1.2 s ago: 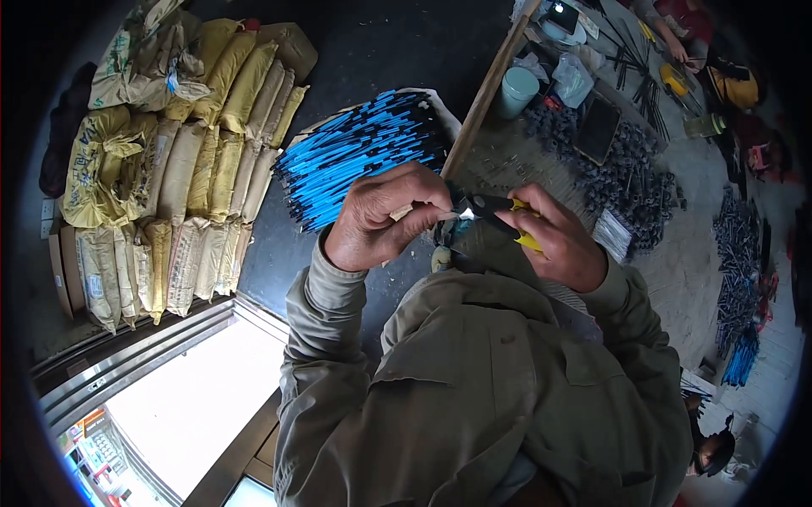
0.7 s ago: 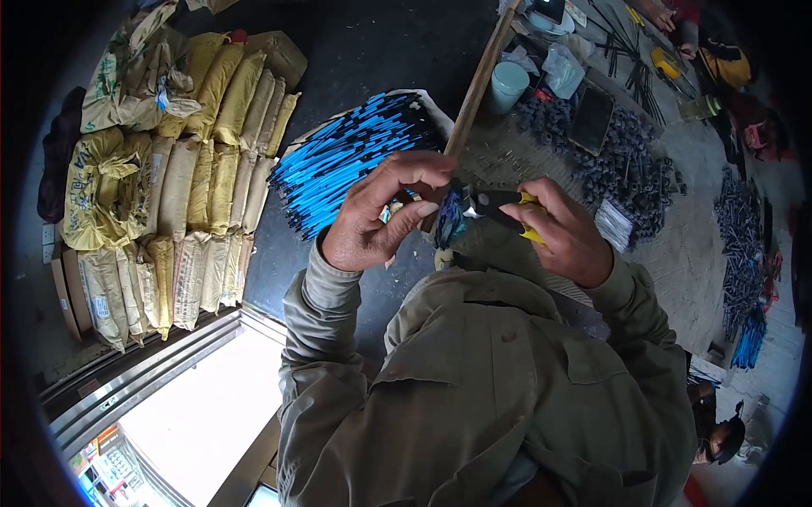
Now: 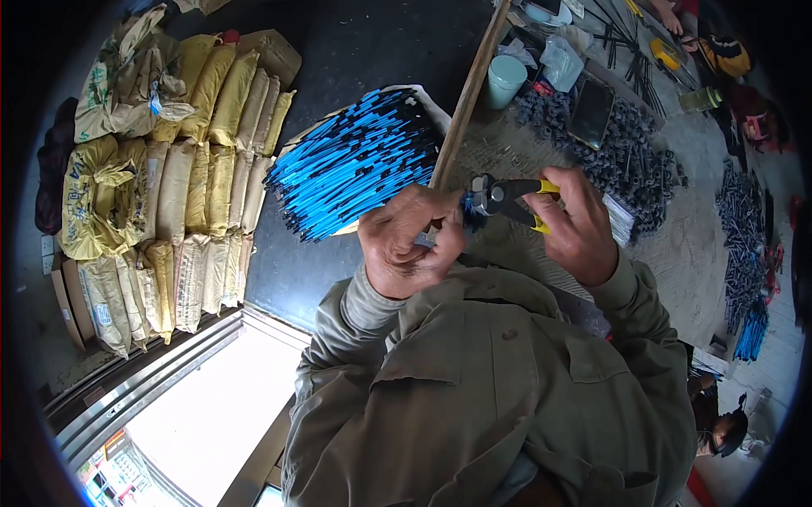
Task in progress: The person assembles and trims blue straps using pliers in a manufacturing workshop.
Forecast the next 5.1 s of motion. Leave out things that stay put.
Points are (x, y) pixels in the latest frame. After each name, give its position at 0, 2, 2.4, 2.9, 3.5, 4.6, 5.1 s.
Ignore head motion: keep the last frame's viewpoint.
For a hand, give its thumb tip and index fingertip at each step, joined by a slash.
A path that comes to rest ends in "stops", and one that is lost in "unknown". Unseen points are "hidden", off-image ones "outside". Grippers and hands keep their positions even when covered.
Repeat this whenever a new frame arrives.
yellow-handled pliers: (520, 200) (518, 211) (524, 203) (522, 198) (522, 196) (539, 194) (531, 205)
blue and black strap assembly: (469, 210) (459, 221) (460, 220) (462, 214) (456, 212) (464, 185) (477, 208)
left hand: (448, 217)/(461, 204) (454, 215)/(448, 202) (442, 212)/(445, 207) (447, 230)/(452, 202) (446, 213)/(451, 194) (465, 193)/(468, 162) (465, 210)/(479, 181)
right hand: (538, 206)/(533, 191) (534, 214)/(536, 201) (551, 198)/(537, 176) (554, 187)/(538, 164) (552, 193)/(548, 181) (565, 192)/(566, 180) (550, 206)/(554, 190)

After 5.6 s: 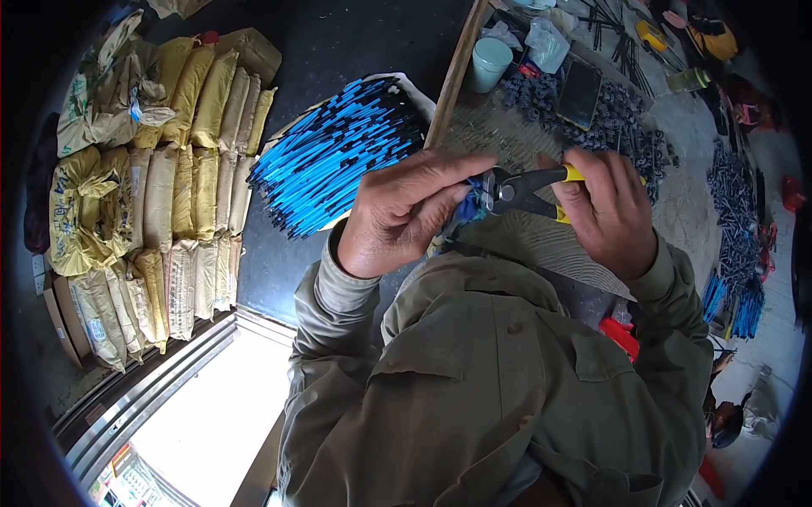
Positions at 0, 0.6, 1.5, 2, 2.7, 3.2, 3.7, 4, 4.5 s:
yellow-handled pliers: (539, 191) (547, 190) (562, 200) (533, 204) (522, 152) (519, 152) (524, 153) (516, 169) (528, 189)
left hand: (461, 189)/(476, 159) (450, 214)/(473, 182) (458, 197)/(464, 184) (456, 195)/(461, 182) (461, 188)/(464, 182) (467, 212)/(459, 201) (470, 214)/(466, 205) (465, 215)/(460, 206) (466, 218)/(463, 212)
right hand: (566, 187)/(573, 168) (577, 187)/(576, 171) (572, 194)/(566, 158) (538, 228)/(541, 172) (490, 198)/(493, 180) (495, 198)/(495, 186) (499, 196)/(497, 183) (493, 199)/(498, 185) (493, 207)/(503, 188)

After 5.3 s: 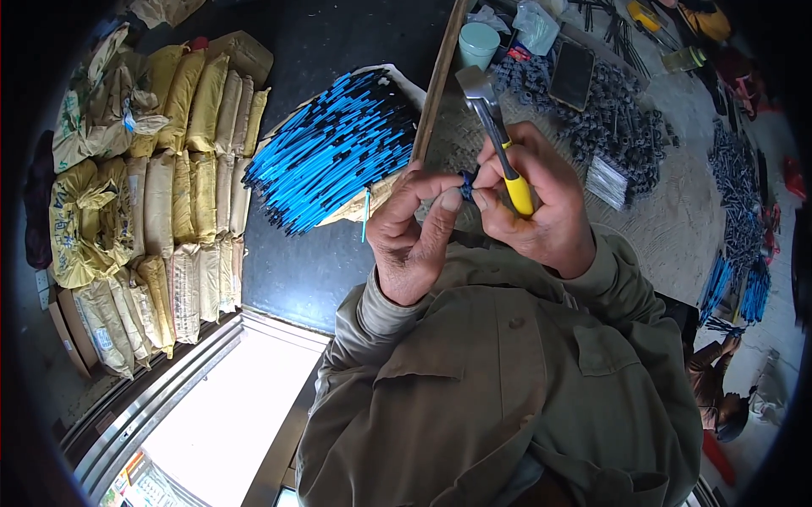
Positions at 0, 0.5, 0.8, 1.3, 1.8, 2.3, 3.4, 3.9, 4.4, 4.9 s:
yellow-handled pliers: (501, 146) (505, 161) (504, 164) (502, 169) (507, 170) (505, 177) (543, 175) (530, 198) (566, 193) (569, 196)
blue and black strap assembly: (467, 186) (461, 221) (468, 224) (476, 223) (471, 219) (489, 223) (511, 211) (516, 233) (535, 223) (534, 229)
left hand: (460, 198)/(456, 185) (454, 210)/(457, 197) (454, 212)/(461, 204) (444, 210)/(461, 209) (446, 212)/(458, 207) (470, 214)/(481, 213) (497, 202)/(498, 200) (495, 221)/(505, 222) (520, 215)/(526, 210) (519, 214)/(531, 215)
right hand: (486, 186)/(488, 174) (491, 209)/(493, 199) (491, 211)/(495, 202) (486, 216)/(492, 205) (487, 208)/(492, 199) (505, 201)/(506, 194) (521, 208)/(527, 197) (521, 226)/(524, 218) (542, 219)/(549, 214) (551, 222)/(548, 220)

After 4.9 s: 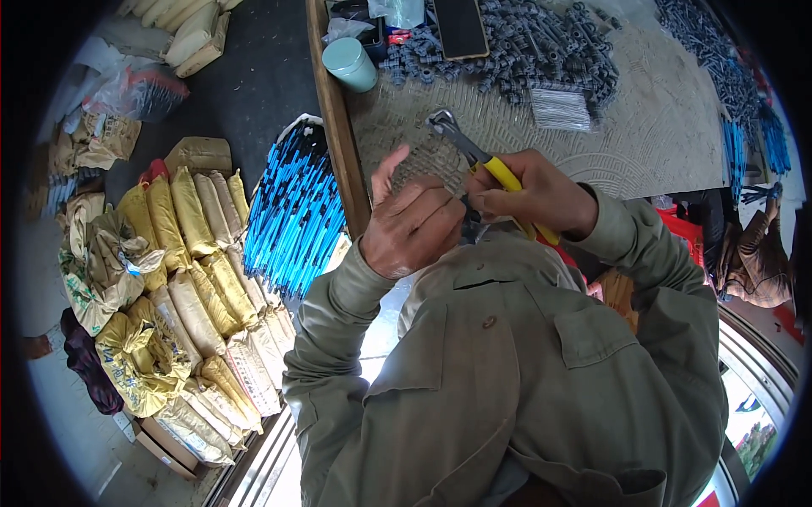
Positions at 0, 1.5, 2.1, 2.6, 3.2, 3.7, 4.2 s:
yellow-handled pliers: (491, 165) (503, 140) (488, 146) (491, 133) (488, 122) (480, 111) (484, 122)
blue and black strap assembly: (468, 219) hidden hidden hidden (457, 201) (453, 174) (458, 189)
left hand: (448, 211)/(453, 210) (473, 178)/(475, 168) (468, 184)/(464, 184) (450, 177)/(449, 172) (449, 154)/(445, 150) (441, 153)/(443, 146) (441, 156)/(448, 152)
right hand: (483, 203)/(481, 201) (483, 158)/(479, 150) (478, 176)/(478, 171) (479, 165)/(481, 158) (468, 147)/(470, 143) (460, 140)/(464, 136) (471, 149)/(474, 141)

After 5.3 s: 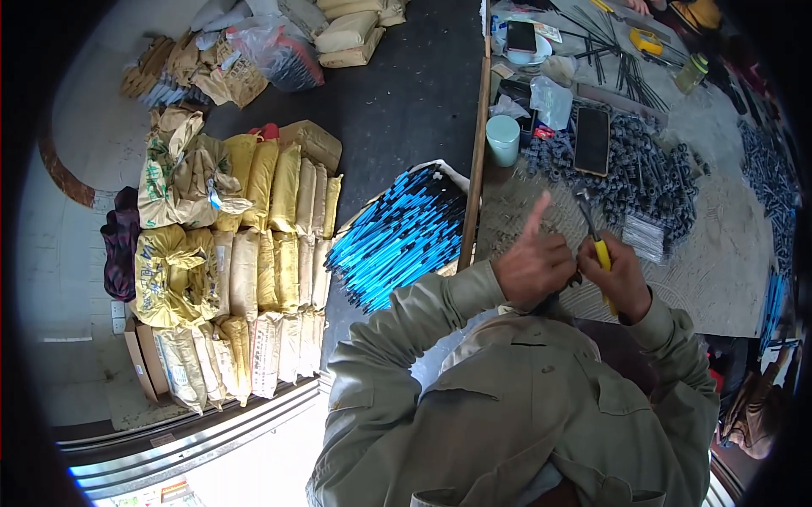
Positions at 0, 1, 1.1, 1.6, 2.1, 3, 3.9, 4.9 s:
yellow-handled pliers: (599, 246) (596, 227) (598, 230) (586, 242) (589, 239) (596, 247) (599, 249) (593, 243)
blue and black strap assembly: (567, 288) (563, 273) (566, 270) (567, 278) (563, 281) (568, 285) (570, 288) (565, 283)
left hand: (559, 268)/(559, 268) (563, 246)/(566, 243) (562, 247)/(567, 240) (562, 257)/(564, 254) (559, 258)/(562, 254) (566, 267)/(568, 264) (562, 267)/(572, 262) (562, 259)/(566, 257)
right hand: (582, 258)/(590, 255) (577, 246)/(581, 239) (576, 251)/(578, 244) (579, 253)/(586, 243) (574, 260)/(579, 253) (579, 269)/(584, 265) (583, 270)/(589, 265) (577, 261)/(579, 258)

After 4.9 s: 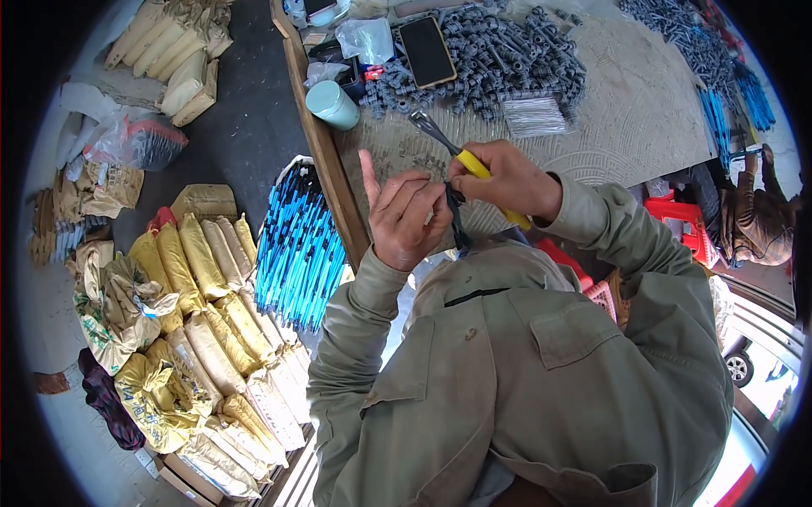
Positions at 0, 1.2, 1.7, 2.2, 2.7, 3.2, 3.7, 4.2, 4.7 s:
yellow-handled pliers: (466, 157) (458, 167) (459, 159) (448, 165) (459, 164) (443, 162) (443, 171) (448, 169) (452, 167)
blue and black strap assembly: (455, 215) (453, 226) (451, 220) (438, 218) (419, 207) (427, 210) (428, 225) (429, 231) (439, 229)
left hand: (438, 194)/(437, 191) (437, 197)/(435, 192) (432, 198)/(433, 192) (434, 210)/(426, 192) (410, 206)/(403, 198) (412, 209)/(409, 196) (412, 220)/(417, 205) stops
right hand: (457, 186)/(459, 180) (456, 188)/(459, 172) (449, 194)/(449, 189) (450, 184)/(446, 169) (430, 202)/(426, 192) (436, 196)/(436, 188) (443, 206)/(442, 192) unknown

